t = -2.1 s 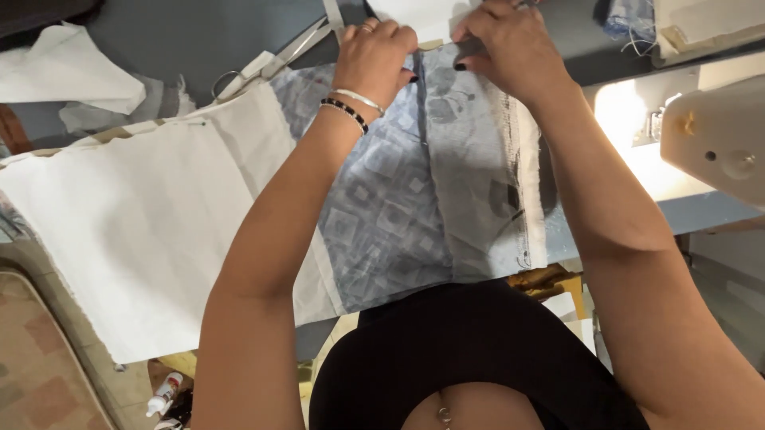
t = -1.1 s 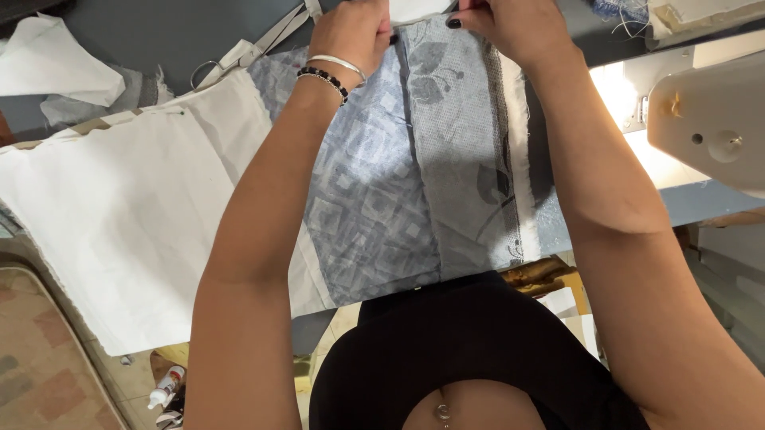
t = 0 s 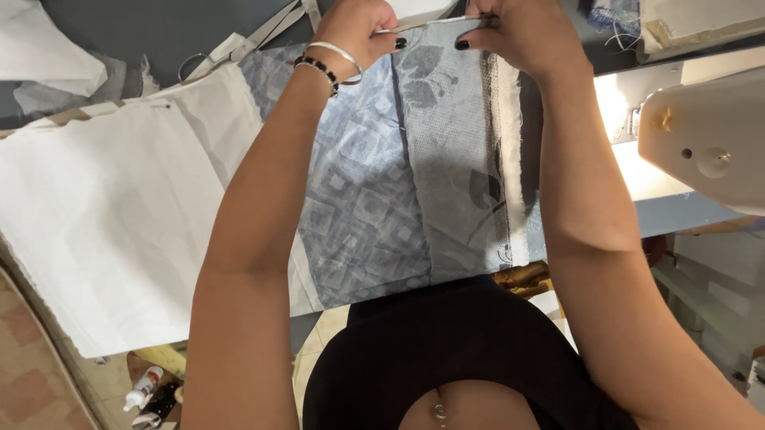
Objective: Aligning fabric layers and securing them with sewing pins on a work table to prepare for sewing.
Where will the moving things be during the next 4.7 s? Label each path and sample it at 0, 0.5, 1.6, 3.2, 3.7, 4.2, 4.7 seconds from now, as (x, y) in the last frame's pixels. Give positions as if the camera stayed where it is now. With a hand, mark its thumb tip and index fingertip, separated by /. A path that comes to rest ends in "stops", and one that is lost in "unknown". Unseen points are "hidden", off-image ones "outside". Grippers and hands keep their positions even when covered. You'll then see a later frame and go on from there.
white, blue and grey patchwork fabric panel: (265, 193) (261, 195) (255, 206) (264, 201) (271, 206) (279, 201) (282, 200)
black sequined pouch: hidden hidden outside (226, 4) stops
left hand: (396, 35)/(385, 39) (405, 49)/(386, 46) (391, 19)/(378, 17) (425, 51)/(416, 46) (416, 41)/(395, 52) (416, 44)/(406, 56) (420, 48)/(418, 45)
right hand: (468, 43)/(477, 29) (464, 27)/(472, 22) outside unknown

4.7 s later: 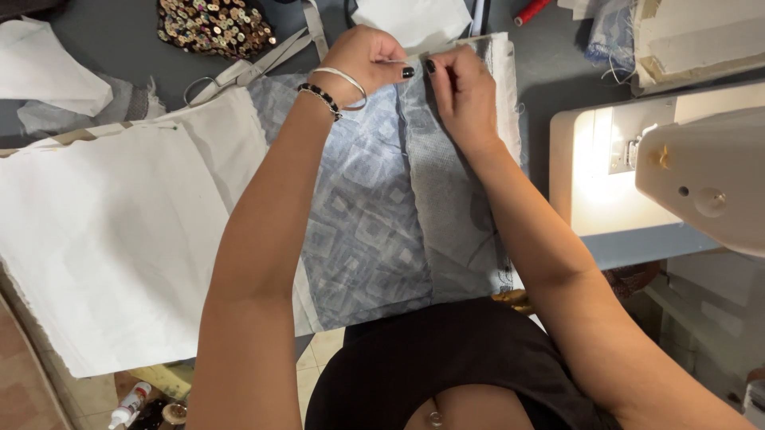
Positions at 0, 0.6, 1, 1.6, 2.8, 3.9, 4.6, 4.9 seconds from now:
white, blue and grey patchwork fabric panel: (269, 221) (269, 220) (262, 219) (260, 214) (275, 230) (267, 297) (263, 303) (262, 303)
left hand: (409, 71)/(407, 68) (404, 72)/(415, 75) (402, 70)/(420, 70) (154, 187)/(125, 160) (111, 354)/(116, 352) (282, 337)/(274, 346) (246, 354)/(255, 361) (87, 356)/(77, 358)
right hand: (434, 66)/(434, 67) (433, 68)/(433, 72) (449, 60)/(447, 37) (488, 77)/(484, 37) (527, 133)/(547, 140) (257, 318)/(259, 308) (257, 336)/(265, 339) (253, 342)/(263, 344)

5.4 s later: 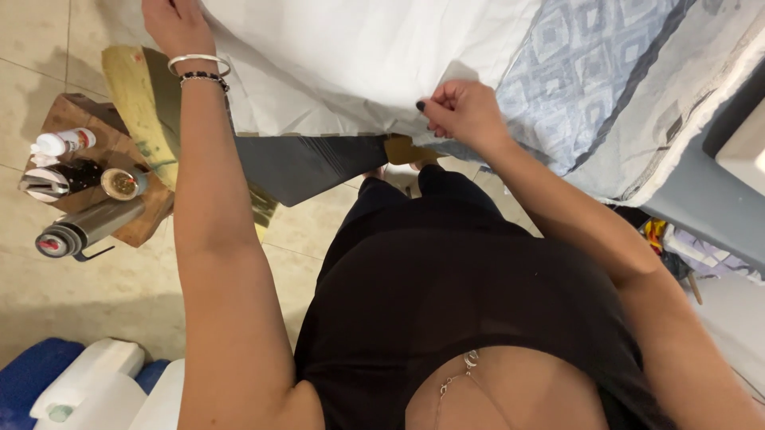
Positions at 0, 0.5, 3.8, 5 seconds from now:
white, blue and grey patchwork fabric panel: (466, 54) (477, 46) (501, 56) (519, 55)
left hand: outside/(180, 18) (403, 41)/outside (526, 88)/(533, 29) (511, 165)/(547, 149)
right hand: (422, 103)/(430, 117) (427, 91)/(422, 47) (611, 74)/(614, 63) (549, 190)/(553, 167)

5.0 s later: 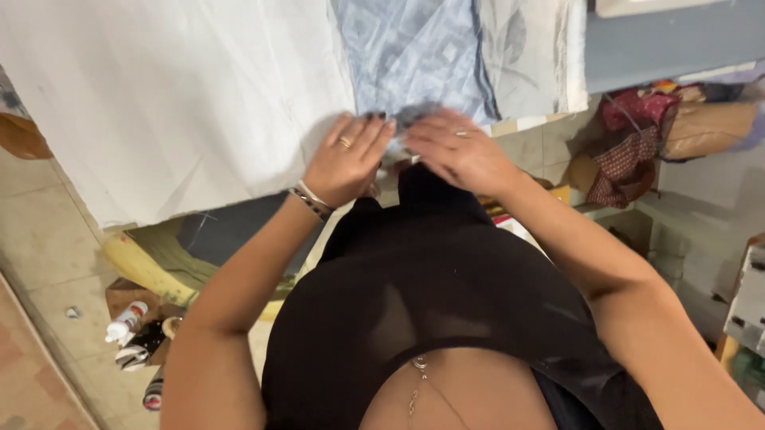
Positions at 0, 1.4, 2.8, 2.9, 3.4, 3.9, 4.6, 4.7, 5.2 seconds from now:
white, blue and grey patchwork fabric panel: (305, 78) (325, 40) (314, 71) (315, 73) (338, 128) (334, 154) (329, 158) (326, 157) (335, 139)
left hand: (381, 154)/(390, 125) (467, 40)/outside outside (385, 32)/outside (378, 171)/(412, 154) (351, 194)/(358, 194) (367, 188)/(366, 177) (365, 188)/(364, 178) (354, 184)/(351, 176)
right hand: (418, 157)/(403, 138) (518, 136)/(504, 134) (395, 145)/(359, 96) (411, 174)/(374, 146) (473, 100)/(465, 66) (396, 180)/(379, 158) (372, 203)/(364, 190) (371, 199)/(361, 190) (374, 193)/(362, 185)

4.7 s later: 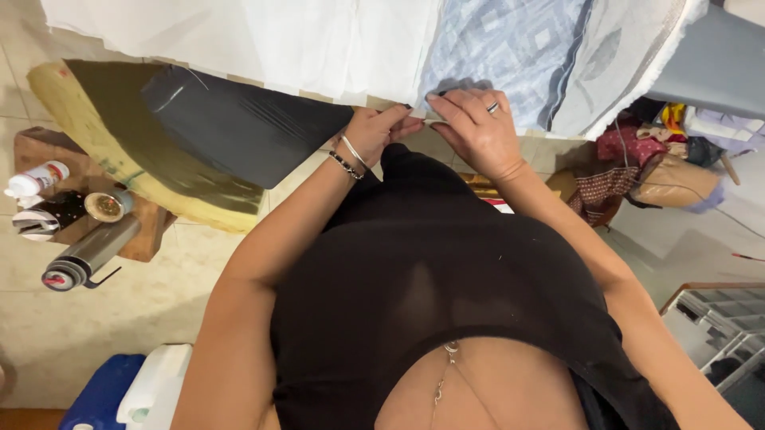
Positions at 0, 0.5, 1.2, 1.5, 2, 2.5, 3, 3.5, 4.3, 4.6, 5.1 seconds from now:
white, blue and grey patchwork fabric panel: (388, 50) (409, 32) outside outside outside outside outside outside outside outside (364, 28)
left hand: (410, 109)/(408, 99) (399, 100)/(395, 91) (329, 83)/(315, 76) (304, 73)/(284, 59) (295, 71)/(284, 51) (103, 26)/(95, 19) (65, 23)/(70, 11) (65, 30)/(67, 6) (102, 49)/(101, 22) (236, 54)/(245, 74) (321, 107)/(326, 87)
right hand: (432, 118)/(431, 100) (439, 111)/(435, 94) (403, 94)/(385, 66) (373, 77)/(332, 52) (346, 93)/(327, 80) (177, 60)/(117, 51) (102, 31)/(84, 27) (141, 49)/(117, 53) (181, 60)/(161, 67) (205, 98)/(192, 95) (318, 89)/(301, 71)

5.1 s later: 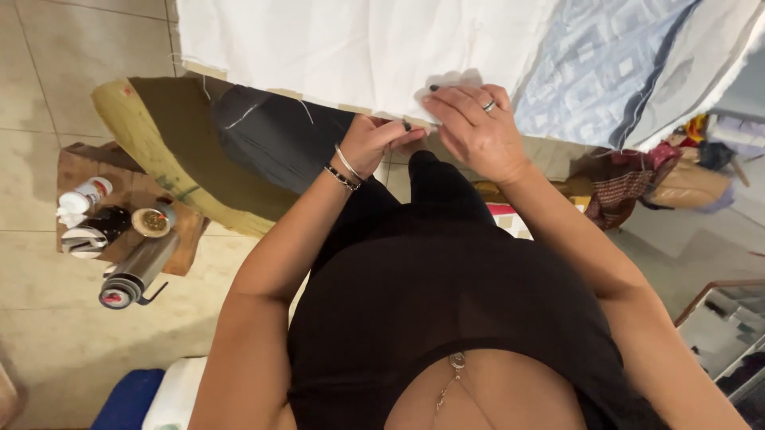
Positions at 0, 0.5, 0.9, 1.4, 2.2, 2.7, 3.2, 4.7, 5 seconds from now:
white, blue and grey patchwork fabric panel: (472, 60) (469, 64) outside outside outside outside outside outside outside
left hand: (407, 129)/(410, 110) (423, 124)/(422, 104) (452, 114)/(444, 93) (430, 110)/(409, 89) (428, 99)/(415, 86) (438, 102)/(422, 84) (429, 113)/(421, 106) (434, 109)/(409, 101) (433, 115)/(426, 140)
right hand: (437, 118)/(425, 102) (457, 123)/(460, 106) (470, 84)/(462, 50) outside outside outside (402, 7)/outside unknown

